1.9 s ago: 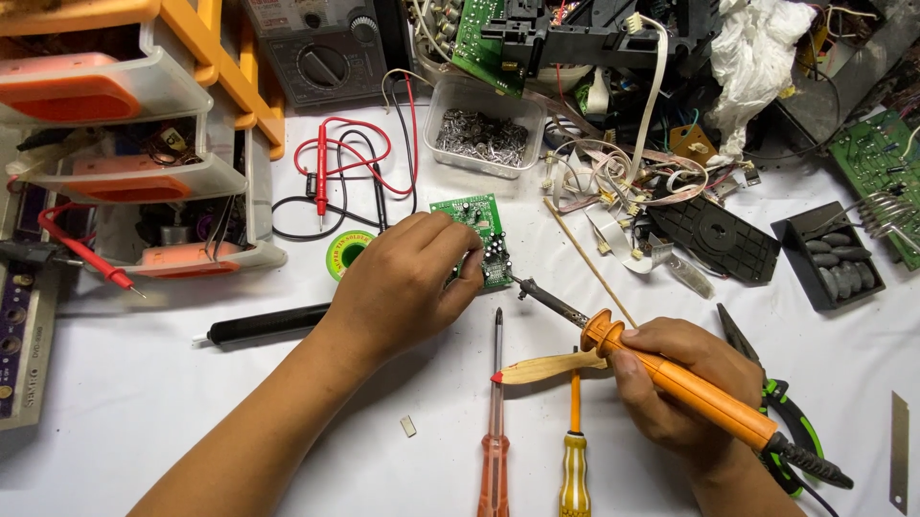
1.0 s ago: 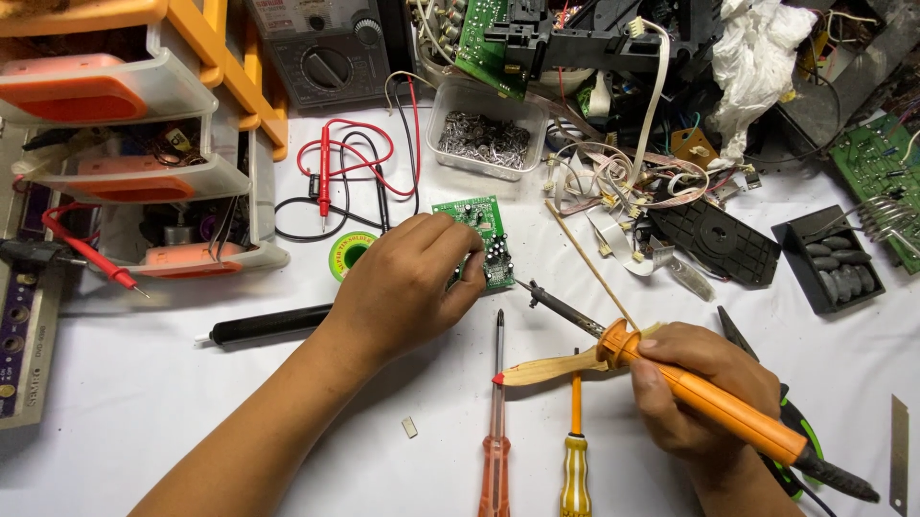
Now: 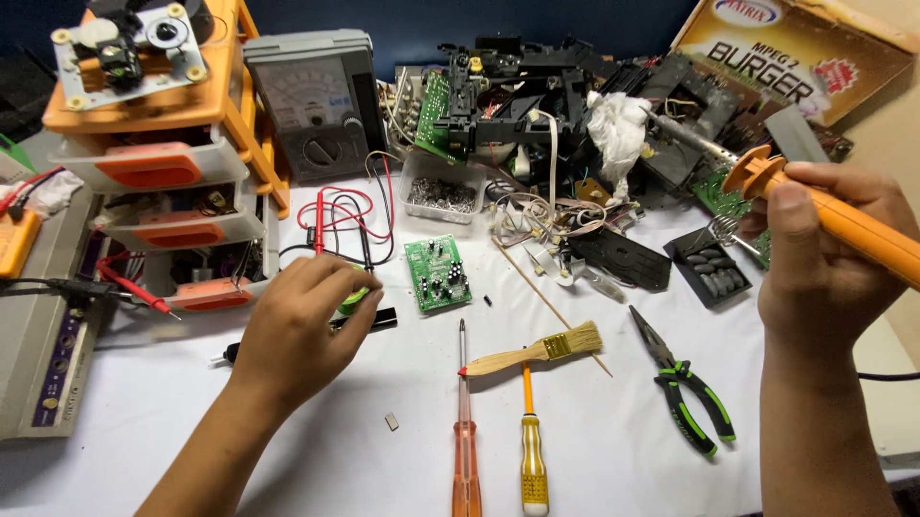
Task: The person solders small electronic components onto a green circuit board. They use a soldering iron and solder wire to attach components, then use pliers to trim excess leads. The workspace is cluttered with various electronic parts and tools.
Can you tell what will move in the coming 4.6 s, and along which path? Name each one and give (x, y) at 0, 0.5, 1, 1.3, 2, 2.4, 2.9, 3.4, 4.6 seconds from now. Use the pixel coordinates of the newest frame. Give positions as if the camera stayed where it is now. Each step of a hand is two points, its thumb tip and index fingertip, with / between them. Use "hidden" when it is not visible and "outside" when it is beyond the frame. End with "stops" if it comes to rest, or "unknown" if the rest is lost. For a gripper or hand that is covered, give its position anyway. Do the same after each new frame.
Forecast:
orange soldering iron: (798, 198) (585, 212) (630, 211) outside (879, 254) (839, 246) (844, 256) hidden (544, 302)
thin solder wire strand: hidden (321, 299) (318, 297) (325, 300) (355, 313) (352, 316) stops
left hand: (377, 293)/(373, 291) (327, 300)/(325, 298) (318, 306)/(315, 304) (314, 313)/(315, 309) (342, 324)/(340, 314) (394, 351)/(384, 289) (454, 289)/(467, 305) (525, 275)/(527, 278) (493, 319)/(501, 311)
right hand: (786, 183)/(793, 178) (559, 203)/(561, 190) (622, 197)/(621, 191) outside (897, 234)/(885, 241) (856, 231)/(849, 234) (878, 247)/(856, 246) (900, 302)/(872, 270) (506, 321)/(524, 318)

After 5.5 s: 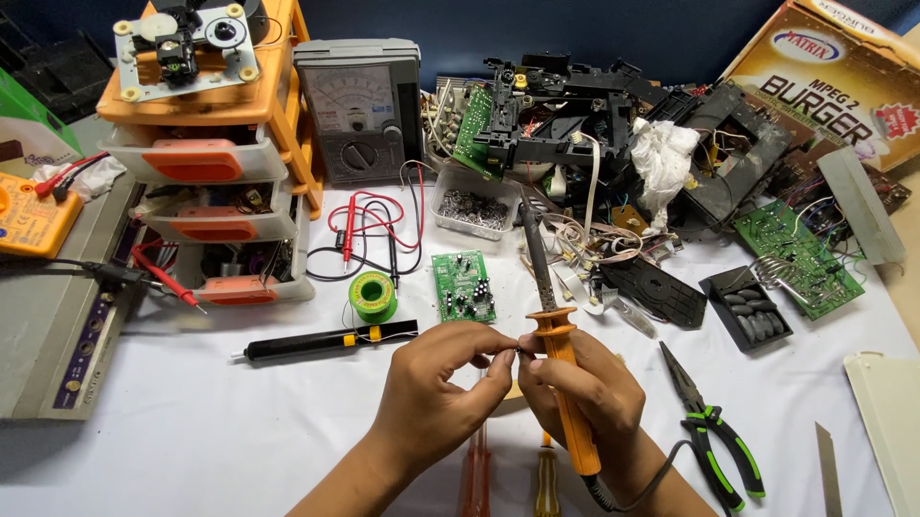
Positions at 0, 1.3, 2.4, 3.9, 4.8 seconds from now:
left hand: (510, 354)/(518, 351) (506, 353)/(508, 351) (508, 356)/(500, 358) (504, 356)/(504, 361) (508, 346)/(520, 335)

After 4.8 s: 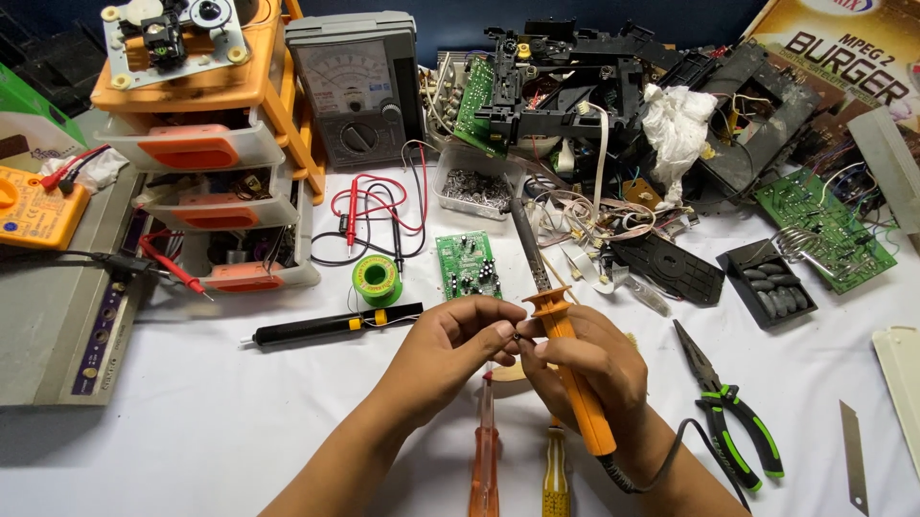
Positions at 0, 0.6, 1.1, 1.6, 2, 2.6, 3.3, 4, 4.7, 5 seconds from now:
orange soldering iron: (561, 333) (570, 330) (574, 329) (574, 328) (610, 317) (687, 280) (668, 330) (603, 341) (594, 344) (592, 345)
small black capacitor: (515, 335) (516, 329) (518, 327) (521, 332) (487, 298) (488, 288) stops
left hand: (512, 328)/(525, 316) (508, 328)/(508, 308) (507, 332)/(516, 319) (513, 336)/(517, 330) (482, 305)/(483, 297) (487, 290)/(485, 287) (486, 282)/(480, 280) stops
right hand: (523, 348)/(546, 350) (517, 346)/(558, 346) (528, 342)/(564, 348) (525, 347)/(562, 348) (581, 341)/(598, 333) (686, 311)/(693, 271) (686, 339)/(677, 322) (603, 344)/(595, 334) (588, 351)/(582, 335) (587, 354)/(581, 338)

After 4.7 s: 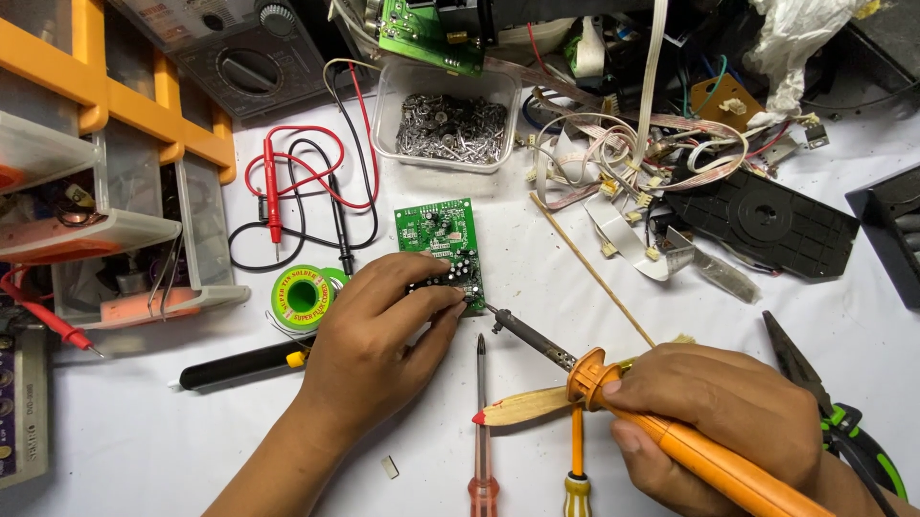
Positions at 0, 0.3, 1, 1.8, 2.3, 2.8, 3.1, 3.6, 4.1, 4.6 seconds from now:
orange soldering iron: (632, 409) (629, 408) (620, 406) (621, 406) (622, 408) (612, 415) (610, 420) (615, 425) (622, 425) (618, 416)
right hand: (622, 424)/(612, 391) (619, 426)/(611, 391) (605, 423)/(601, 389) (602, 420)/(601, 386) (608, 422)/(603, 388) (598, 428)/(594, 403) (592, 433)/(588, 412) (606, 448)/(597, 417) (613, 445)/(604, 418) (605, 434)/(602, 410)

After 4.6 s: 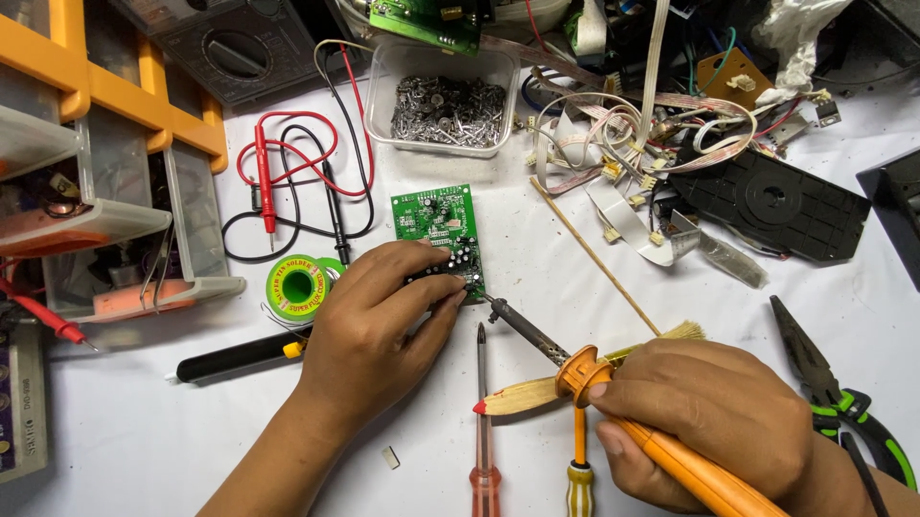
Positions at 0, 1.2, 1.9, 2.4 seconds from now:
orange soldering iron: (618, 405) (615, 404) (624, 407) (648, 417)
right hand: (604, 423)/(601, 399) (601, 420)/(595, 391) (613, 424)/(607, 397) (638, 434)/(625, 407)

